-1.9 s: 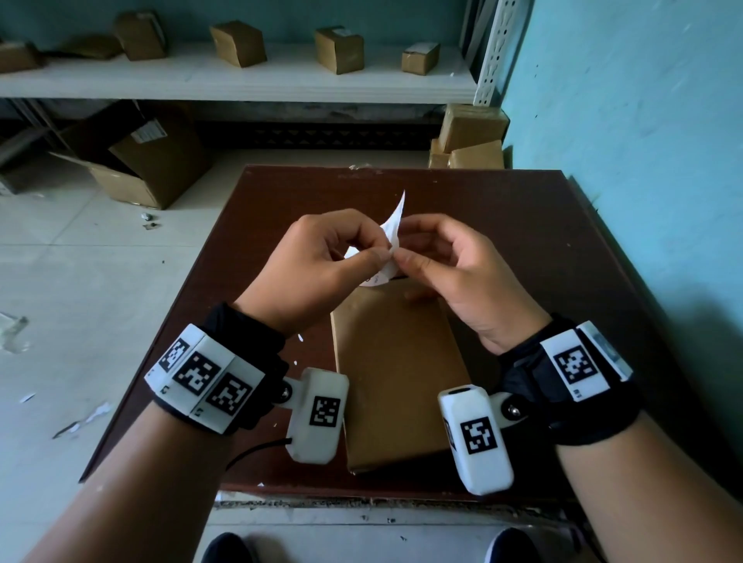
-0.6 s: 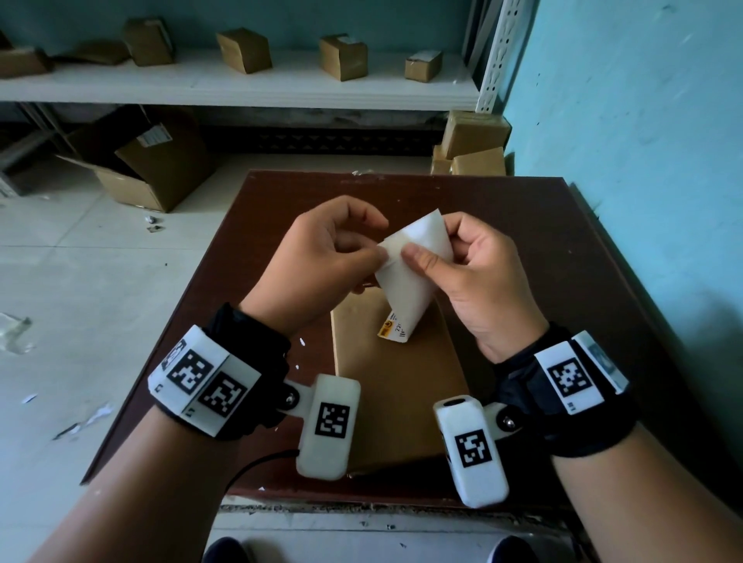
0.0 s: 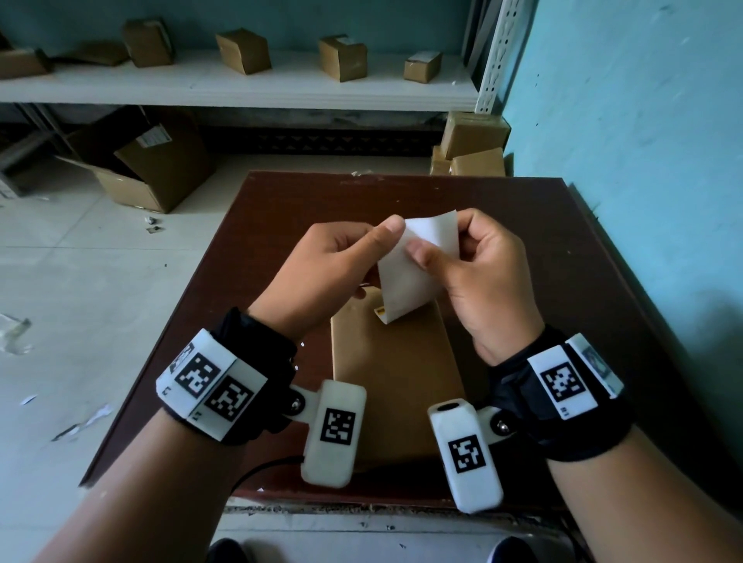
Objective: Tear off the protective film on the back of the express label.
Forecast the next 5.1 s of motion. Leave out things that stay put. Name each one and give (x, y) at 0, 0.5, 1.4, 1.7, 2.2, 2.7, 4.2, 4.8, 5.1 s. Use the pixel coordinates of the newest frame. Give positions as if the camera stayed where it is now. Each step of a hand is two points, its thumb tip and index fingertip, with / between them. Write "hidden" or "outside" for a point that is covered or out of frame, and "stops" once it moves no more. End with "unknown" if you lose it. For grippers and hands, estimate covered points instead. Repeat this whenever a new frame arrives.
white express label with backing film: (414, 266) (412, 265) (420, 291) (421, 289) (413, 281) (418, 285) (401, 292) stops
left hand: (396, 220)/(393, 268) (383, 220)/(390, 252) (404, 255)/(396, 266) (399, 240)/(406, 257) (386, 246)/(388, 253) (397, 241)/(395, 258) (389, 227)/(389, 256) (396, 240)/(399, 245) (393, 238)/(396, 249)
right hand: (409, 240)/(426, 227) (409, 240)/(425, 227) (402, 248)/(401, 251) (405, 246)/(406, 247) (408, 243)/(403, 246) (415, 241)/(411, 245) (415, 240)/(407, 239) stops

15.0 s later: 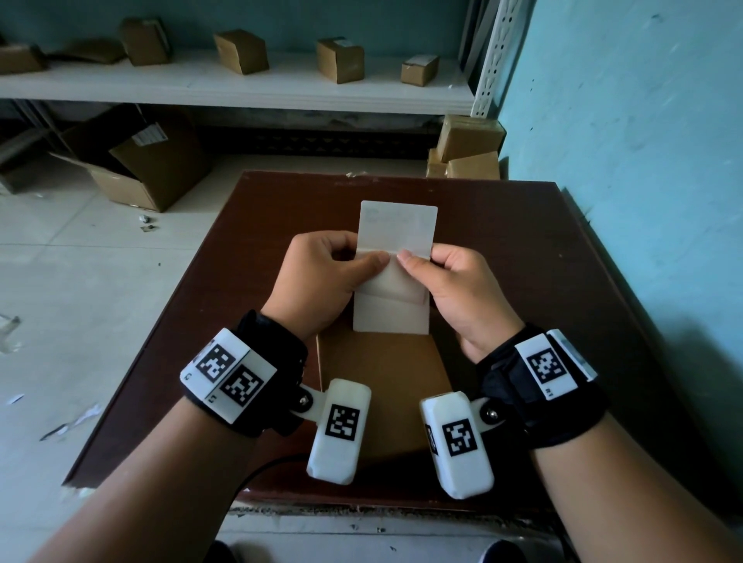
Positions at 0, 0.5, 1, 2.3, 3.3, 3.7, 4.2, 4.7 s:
white express label with backing film: (395, 267) (396, 263) (396, 259) (394, 248) (397, 246) stops

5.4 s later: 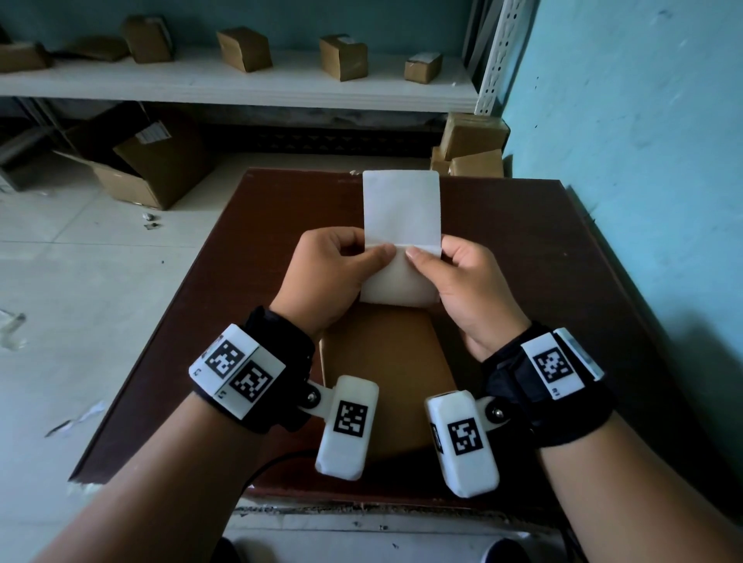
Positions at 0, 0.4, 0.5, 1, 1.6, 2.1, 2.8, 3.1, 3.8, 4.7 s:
white express label with backing film: (402, 238) (402, 237) (405, 235) (403, 232) (404, 231) (403, 229) (402, 227) (405, 226) (405, 227) (428, 233)
left hand: (389, 242)/(393, 240) (390, 244)/(392, 239) (390, 241)/(395, 243) (389, 243)/(394, 235) (389, 245)/(395, 236) (388, 240)/(394, 237) (388, 240)/(393, 231) (391, 240)/(397, 232) (392, 239)/(400, 236) (415, 234)/(421, 239)
right hand: (409, 245)/(401, 240) (410, 246)/(403, 238) (412, 244)/(406, 237) (409, 244)/(403, 244) (409, 245)/(402, 245) (410, 241)/(403, 238) (409, 242)/(403, 236) (410, 245)/(403, 232) (412, 244)/(404, 235) (434, 242)/(425, 234)

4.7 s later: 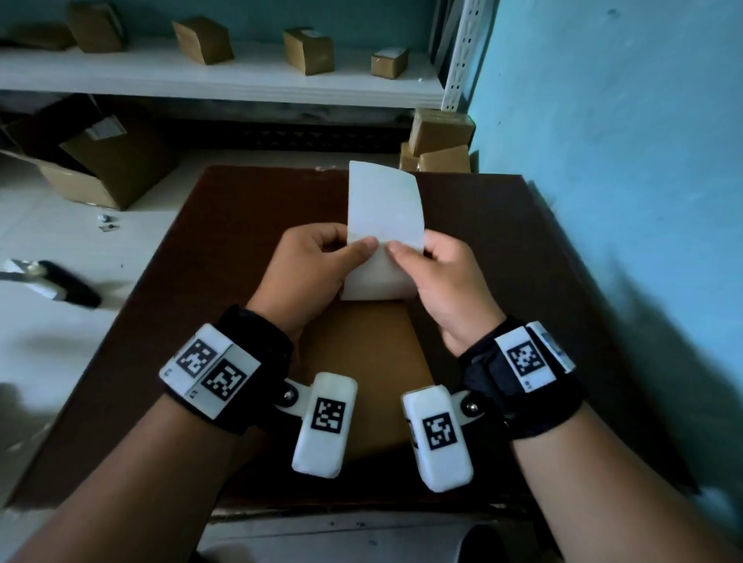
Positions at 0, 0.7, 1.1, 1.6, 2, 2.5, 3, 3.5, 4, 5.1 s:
white express label with backing film: (384, 230) (390, 228) (394, 228) (392, 226) (395, 225) (397, 222) (397, 224) (403, 219) (397, 222) (397, 234)
left hand: (371, 231)/(378, 235) (378, 241)/(381, 236) (382, 233)/(386, 237) (379, 239)/(384, 229) (382, 237)/(388, 233) stops
right hand: (392, 238)/(383, 230) (398, 239)/(389, 239) (402, 240)/(392, 234) (397, 242)/(390, 236) (401, 242)/(394, 230) (400, 241)/(396, 234) (402, 237)/(397, 232) stops

